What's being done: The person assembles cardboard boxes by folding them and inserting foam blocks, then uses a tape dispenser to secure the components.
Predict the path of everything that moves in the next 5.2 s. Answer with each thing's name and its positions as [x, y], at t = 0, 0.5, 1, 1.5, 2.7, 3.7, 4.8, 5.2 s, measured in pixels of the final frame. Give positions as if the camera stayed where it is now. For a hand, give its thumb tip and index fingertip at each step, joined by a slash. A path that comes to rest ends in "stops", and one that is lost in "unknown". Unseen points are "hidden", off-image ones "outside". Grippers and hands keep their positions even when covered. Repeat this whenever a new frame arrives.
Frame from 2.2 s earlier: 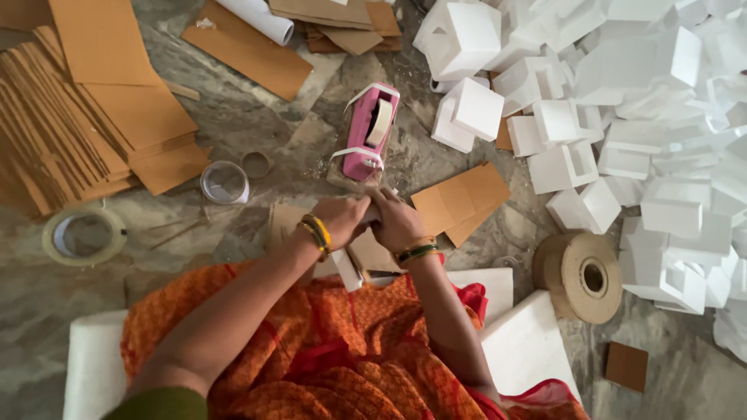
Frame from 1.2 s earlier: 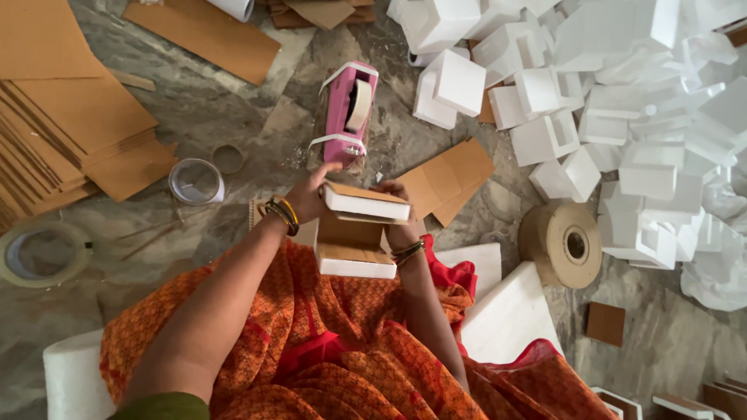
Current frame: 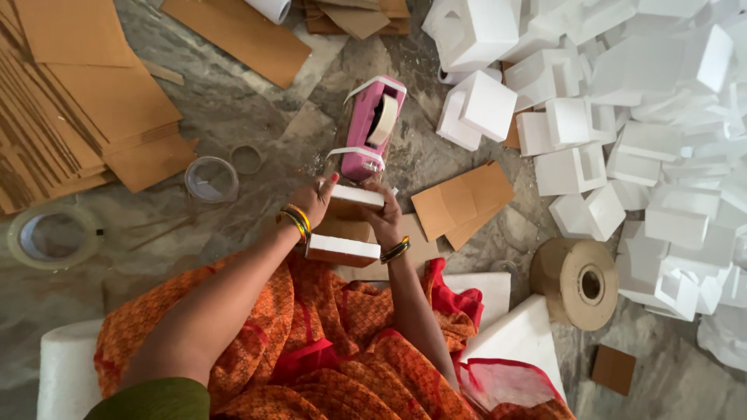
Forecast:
cardboard-covered U-shaped foam block: [347, 224] [342, 227] [318, 211] [333, 220] [336, 222] [337, 228] [349, 231] [352, 230]
left hand: [333, 179]/[329, 186] [355, 215]/[353, 182] [327, 191]/[320, 177] [339, 199]/[346, 183] [339, 202]/[347, 188] [338, 199]/[346, 198] [375, 142]/[364, 140] [353, 220]/[346, 211]
right hand: [356, 213]/[368, 186] [359, 211]/[360, 190] [352, 287]/[361, 240] [353, 258]/[350, 233] [353, 208]/[356, 206] [367, 190]/[358, 187] [373, 224]/[380, 203] [375, 225]/[383, 204]

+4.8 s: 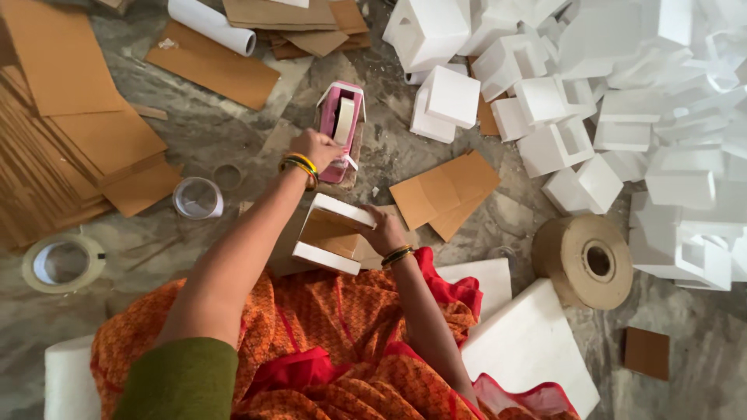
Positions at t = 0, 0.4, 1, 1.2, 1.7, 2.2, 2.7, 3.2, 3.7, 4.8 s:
cardboard-covered U-shaped foam block: [334, 234] [337, 234] [338, 236] [338, 233] [336, 234] [336, 238] [336, 242] [333, 240] [347, 224] [336, 219]
left hand: [347, 149]/[338, 149] [330, 220]/[324, 214] [327, 221]/[324, 184] [304, 206]/[315, 180] [329, 186]/[330, 185] [333, 195]/[321, 192] [315, 216]/[310, 199] [329, 222]/[329, 196] [329, 221]/[324, 165] [314, 212]/[324, 182]
right hand: [356, 226]/[361, 206] [358, 226]/[365, 206] [361, 228]/[369, 205] [361, 227]/[367, 205] [360, 225]/[366, 205] [358, 233]/[360, 212] [357, 230]/[359, 210] [357, 236]/[361, 209] [352, 231]/[370, 206] [357, 151]/[356, 156]

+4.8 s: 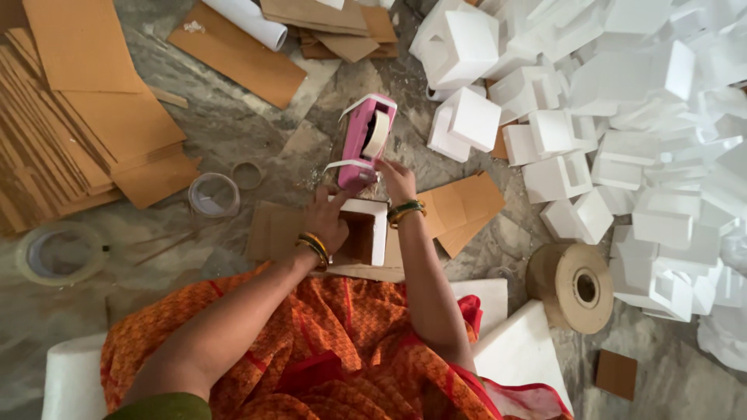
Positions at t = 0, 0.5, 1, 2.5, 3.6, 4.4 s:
cardboard-covered U-shaped foam block: [360, 231] [361, 227] [360, 237] [361, 250] [409, 232] outside
left hand: [337, 222]/[350, 192] [340, 218]/[353, 192] [356, 225]/[355, 202] [357, 232]/[353, 213] [327, 176]/[325, 172] [343, 217]/[340, 197]
right hand: [379, 162]/[377, 166] [366, 225]/[363, 230] [349, 229]/[348, 222] [370, 204]/[364, 204] [434, 239]/[435, 228] [448, 171]/[455, 152]

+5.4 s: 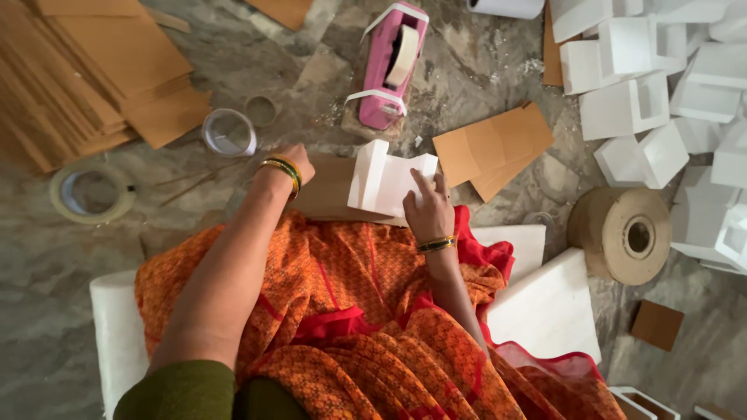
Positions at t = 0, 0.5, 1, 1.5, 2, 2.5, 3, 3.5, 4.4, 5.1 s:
white U-shaped foam block: [391, 182] [392, 184] [383, 184] [376, 172] [377, 169] [395, 171] [390, 174] [385, 177] stops
orange-brown cardboard strip: [505, 155] [505, 155] [505, 155] [505, 155] [505, 155] [505, 155] [509, 140] [453, 172] [404, 219] [398, 206]
left hand: [301, 168]/[299, 169] [295, 162]/[279, 138] [354, 161]/[334, 162] [354, 174]/[335, 158] [378, 182]/[355, 134] [361, 215]/[398, 143] [354, 215]/[395, 151] [351, 215]/[391, 148] [361, 214]/[376, 147] [354, 184]/[374, 114]
right hand: [411, 193]/[413, 171] [413, 193]/[416, 170] [399, 187]/[419, 145] [424, 196]/[450, 189] [421, 178]/[409, 169] [484, 166]/[479, 166] [466, 153]/[510, 161] [454, 175]/[450, 158] [396, 212]/[396, 172] [373, 200]/[375, 175]

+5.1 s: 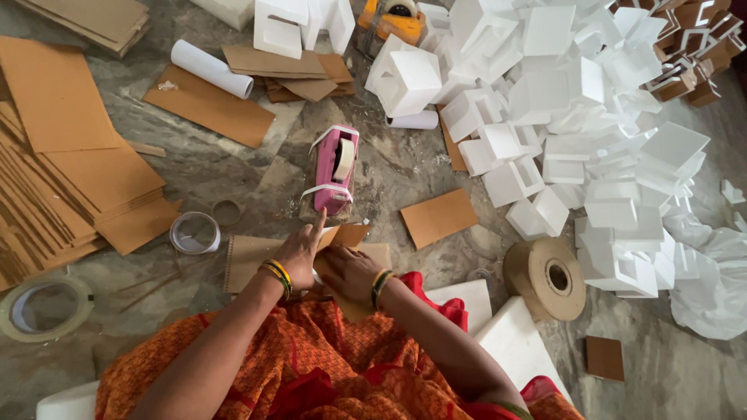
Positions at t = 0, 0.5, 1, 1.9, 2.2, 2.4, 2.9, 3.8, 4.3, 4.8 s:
orange-brown cardboard strip: [347, 266] [339, 261] [335, 264] [335, 256] stops
left hand: [307, 267]/[318, 208] [308, 265]/[334, 214] [315, 277]/[321, 221] [318, 295]/[322, 221] [319, 290]/[329, 233] [318, 292]/[331, 238] [317, 288]/[324, 238] [315, 280]/[329, 237] [320, 287]/[339, 217] [318, 283]/[340, 223]
right hand: [326, 277]/[324, 257] [323, 281]/[319, 271] [336, 293]/[332, 266] [354, 244]/[360, 243] [352, 255]/[357, 244] [357, 244]/[356, 245] [354, 255]/[347, 241] [348, 260]/[356, 253] [361, 240]/[366, 235] [361, 241]/[366, 242]

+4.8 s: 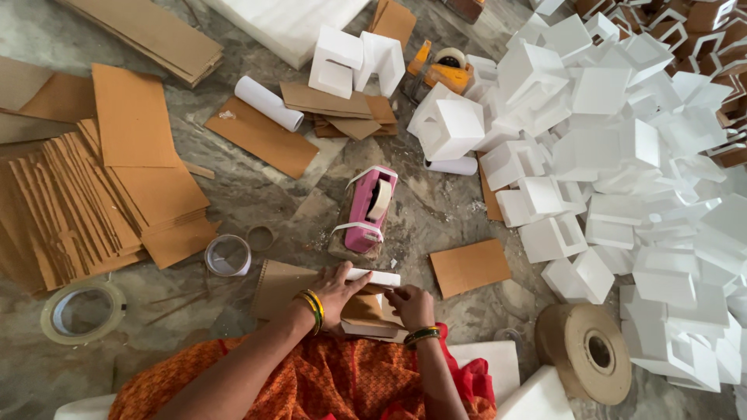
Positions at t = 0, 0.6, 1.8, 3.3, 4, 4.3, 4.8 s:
white U-shaped foam block: [371, 302] [370, 301] [362, 315] [358, 322] stops
orange-brown cardboard strip: [366, 307] [367, 315] [363, 328] [354, 335] stops
tan corrugated cardboard strip: hidden hidden [351, 367] [342, 380] stops
left hand: [341, 332]/[369, 271] [335, 328]/[369, 270] [348, 328]/[362, 269] [345, 298]/[350, 290] [354, 293]/[363, 286] [347, 296]/[360, 287] [354, 300]/[361, 289]
right hand: [389, 291]/[393, 292] [384, 304]/[386, 289] [392, 305]/[391, 299] [380, 306]/[388, 300] [380, 320]/[377, 315] [354, 340]/[350, 328] [360, 356]/[335, 331]

